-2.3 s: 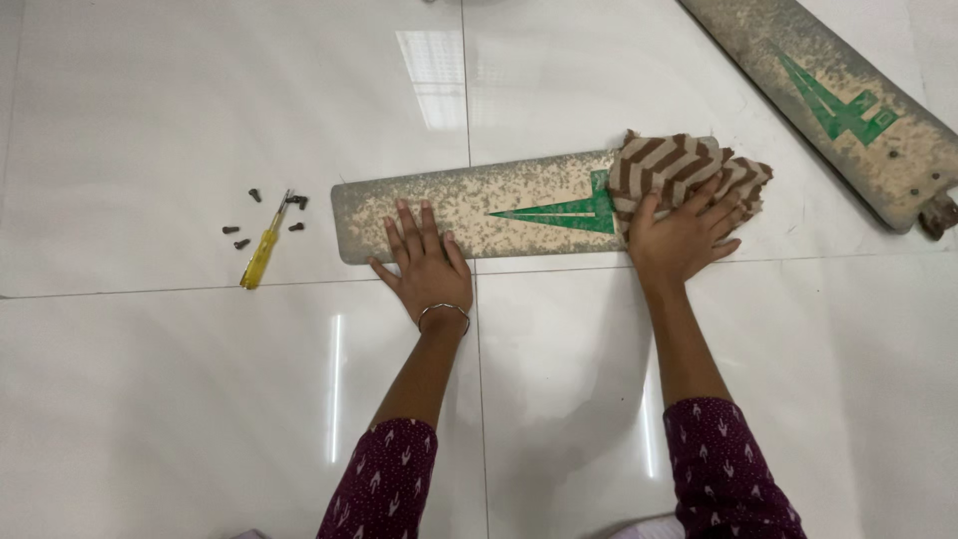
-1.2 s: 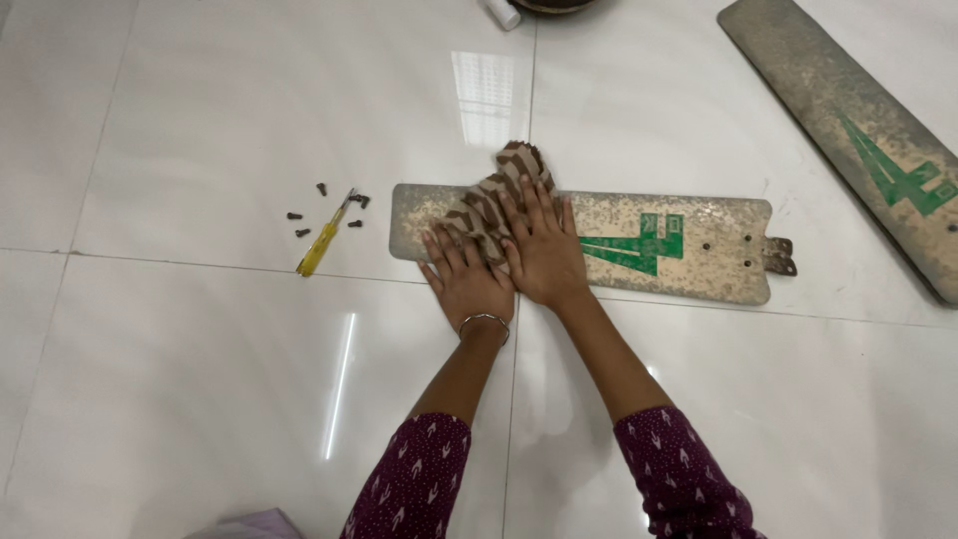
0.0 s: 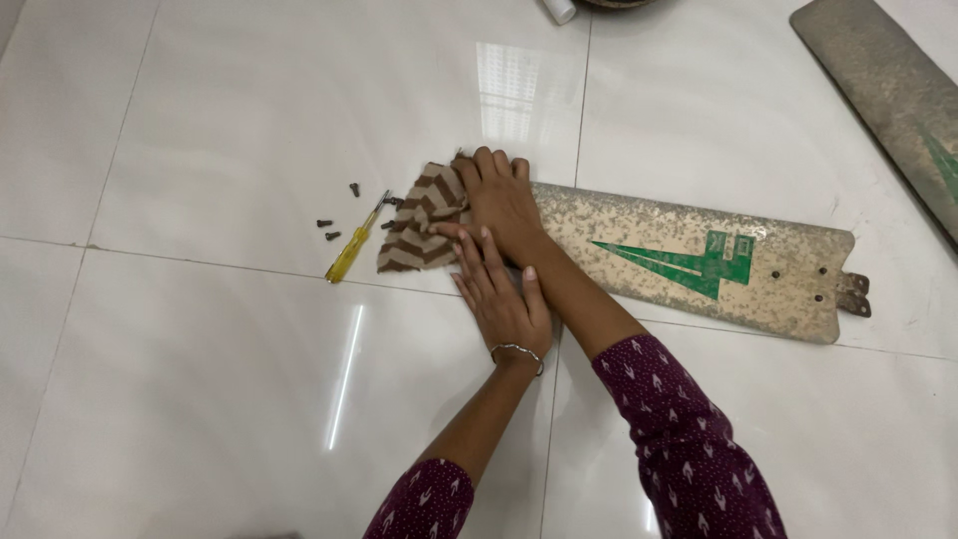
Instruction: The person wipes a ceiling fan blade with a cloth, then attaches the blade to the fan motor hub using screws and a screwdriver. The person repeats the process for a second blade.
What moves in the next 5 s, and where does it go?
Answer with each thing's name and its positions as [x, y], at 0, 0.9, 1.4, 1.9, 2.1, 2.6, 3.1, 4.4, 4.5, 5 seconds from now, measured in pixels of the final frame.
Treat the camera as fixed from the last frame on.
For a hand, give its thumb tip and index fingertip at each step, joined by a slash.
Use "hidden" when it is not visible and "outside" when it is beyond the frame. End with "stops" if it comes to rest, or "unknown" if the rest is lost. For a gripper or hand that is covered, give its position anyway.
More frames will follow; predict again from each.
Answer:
brown zigzag cloth: [434, 213] [731, 227] [575, 239] [704, 270] [832, 284] [558, 237] [606, 232] [474, 202] [474, 199] [452, 201]
speckled fan blade with green logo: [636, 255] [651, 251] [648, 250] [646, 244] [651, 246] [650, 248] [657, 245] [653, 245] [655, 246] [647, 245]
left hand: [526, 266]/[479, 229] [535, 265]/[501, 231] [525, 266]/[498, 227] [528, 261]/[501, 226] [527, 259]/[501, 225] [527, 264]/[505, 226] [529, 262]/[507, 224] [539, 261]/[478, 226] stops
right hand: [435, 235]/[461, 169] [712, 230]/[748, 198] [587, 259]/[577, 227] [706, 282]/[730, 243] [832, 297]/[876, 269] [558, 271]/[560, 230] [612, 239]/[631, 192] [461, 220]/[470, 159] [465, 213]/[473, 158] [452, 210]/[439, 152]

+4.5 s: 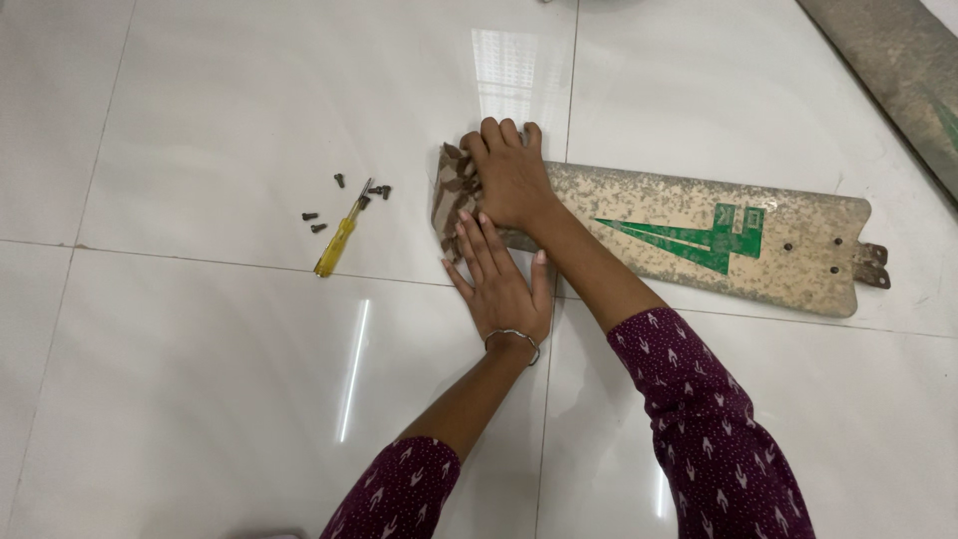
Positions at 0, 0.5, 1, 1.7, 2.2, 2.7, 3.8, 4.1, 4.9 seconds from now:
brown zigzag cloth: [473, 189] [450, 191] [439, 154] [602, 207] [698, 231] [833, 262] [826, 266] [823, 261] [571, 196]
left hand: [538, 252]/[477, 217] [543, 262]/[473, 220] [552, 274]/[495, 220] [535, 259]/[489, 215] [535, 244]/[488, 208] [537, 245]/[489, 210] [538, 245]/[490, 210] [537, 247]/[490, 210] [535, 258]/[489, 206]
right hand: [464, 203]/[471, 146] [451, 200]/[435, 141] [453, 133]/[451, 117] [576, 226]/[601, 174] [656, 247]/[684, 187] [796, 257]/[879, 229] [808, 267]/[866, 242] [780, 258]/[851, 233] [551, 235]/[537, 176]

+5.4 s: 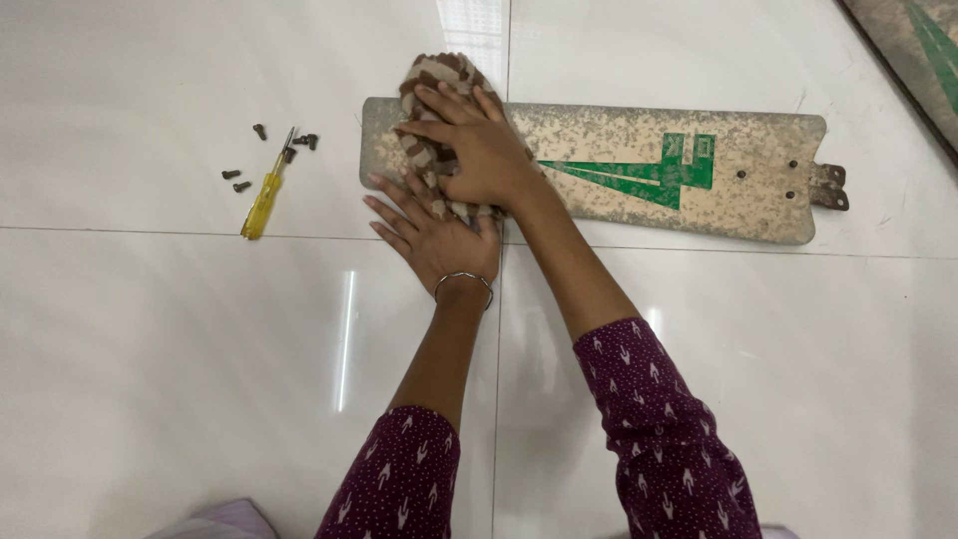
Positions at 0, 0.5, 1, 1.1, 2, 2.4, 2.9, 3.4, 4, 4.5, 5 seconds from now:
brown zigzag cloth: [449, 127] [424, 111] [413, 110] [413, 109] [681, 146] [581, 160] [519, 158] [707, 174] [768, 200] [694, 185] [582, 165]
left hand: [479, 203]/[399, 170] [480, 209]/[409, 195] [442, 209]/[404, 178] [450, 208]/[403, 179] [483, 190]/[401, 171] [487, 188]/[402, 172] [470, 199]/[440, 157] stops
right hand: [433, 181]/[402, 129] [406, 168]/[387, 84] [388, 157]/[386, 65] [376, 145]/[385, 64] [659, 163]/[670, 129] [562, 171]/[577, 128] [503, 201]/[501, 159] [685, 192]/[711, 146] [739, 189]/[814, 178] [656, 177]/[731, 156] [556, 170]/[606, 117]

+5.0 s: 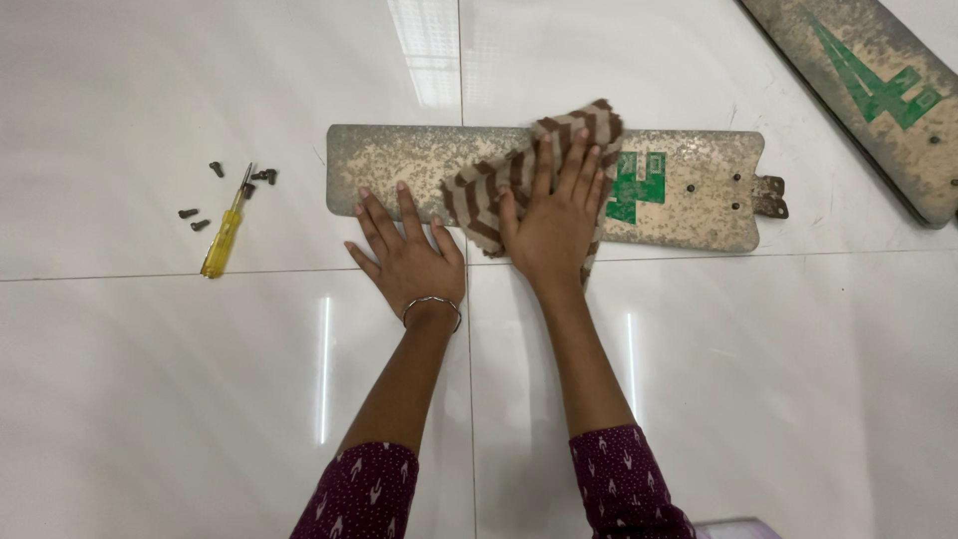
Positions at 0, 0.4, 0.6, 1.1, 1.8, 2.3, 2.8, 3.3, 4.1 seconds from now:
brown zigzag cloth: [536, 183] [491, 195] [491, 195] [491, 195] [484, 184] [437, 171] [342, 168] [436, 176] [401, 189]
left hand: [434, 220]/[398, 185] [434, 233]/[420, 235] [436, 234]/[421, 233] [429, 228]/[395, 200] [568, 178]/[558, 132] [516, 193]/[520, 147] [417, 158]/[389, 110] [518, 189]/[509, 137] [479, 179]/[446, 133]
right hand: [511, 190]/[554, 137] [533, 198]/[547, 150] [575, 207]/[593, 162] [573, 210]/[592, 165] [575, 210]/[591, 167] [573, 211]/[591, 167] [572, 213]/[589, 168] [570, 213]/[586, 170] [564, 215]/[583, 170]

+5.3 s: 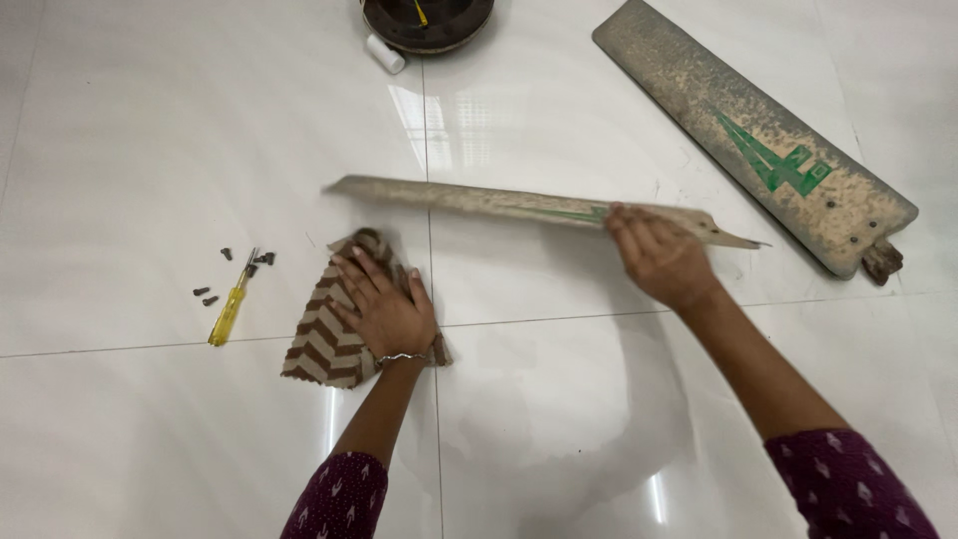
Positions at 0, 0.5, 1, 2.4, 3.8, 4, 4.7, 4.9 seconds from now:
brown zigzag cloth: [350, 314] [353, 296] [346, 281] [259, 228] [262, 221] stops
speckled fan blade with green logo: [531, 208] [750, 131] [765, 154] [754, 153] stops
dark fan motor hub with rod and wires: [428, 12] [428, 12] [428, 12] [428, 12] [439, 19] [444, 35] [458, 106] [462, 116]
left hand: [412, 269]/[354, 248] [418, 263]/[367, 239] [414, 248]/[364, 224] [377, 225]/[351, 177] [421, 234]/[386, 196] [421, 236]/[387, 195] [419, 237]/[398, 198] [420, 237]/[398, 196]
right hand: [629, 237]/[615, 213] [843, 183]/[834, 185] [764, 204]/[774, 202] [537, 234]/[593, 224] [455, 37]/[468, 42] [456, 68]/[471, 67] [478, 149]/[494, 139] [485, 159]/[500, 148]

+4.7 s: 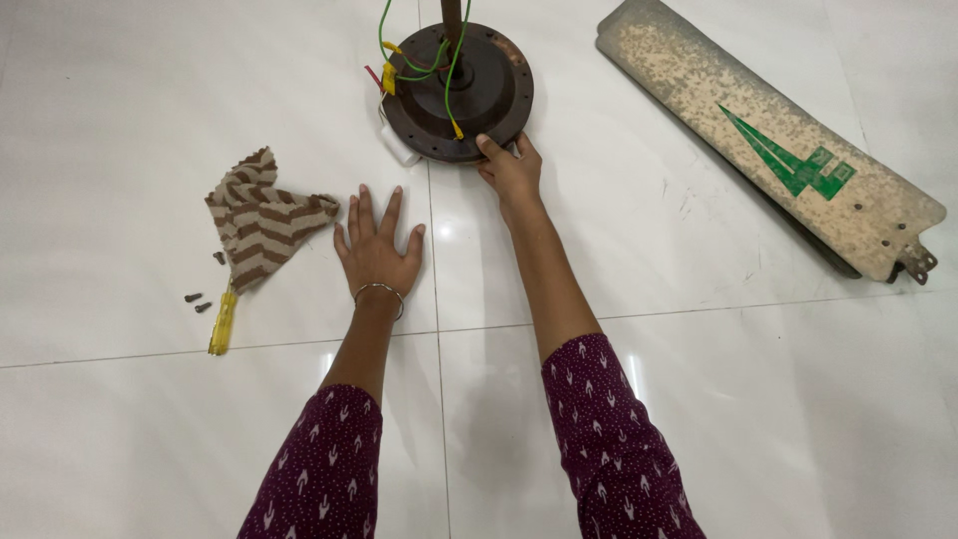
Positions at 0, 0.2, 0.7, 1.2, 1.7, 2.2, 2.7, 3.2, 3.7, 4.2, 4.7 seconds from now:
speckled fan blade with green logo: [763, 138] [763, 138] [763, 138] [763, 138] [762, 139] [733, 167] [777, 232] [619, 396] [478, 438] [467, 416] [480, 405]
dark fan motor hub with rod and wires: [458, 90] [462, 100] [484, 159] [491, 168] [491, 168] [491, 168] [491, 168] [491, 168] [491, 168] [498, 169] [501, 159]
left hand: [420, 228]/[397, 189] [420, 228]/[398, 187] [421, 224]/[393, 185] [424, 221]/[391, 179] [425, 224]/[386, 175] [427, 220]/[385, 171] [413, 215]/[409, 191] [414, 254]/[434, 257] [433, 259]/[437, 247] [463, 238]/[433, 217] [398, 224]/[406, 207]
right hand: [479, 137]/[496, 127] [487, 147]/[503, 136] [531, 196]/[531, 174] [712, 176]/[759, 124] [765, 197]/[780, 157] [751, 217]/[749, 186] [901, 293]/[886, 280] [570, 389]/[585, 397] [421, 424]/[430, 427] [541, 209]/[567, 193] [557, 196]/[598, 172]

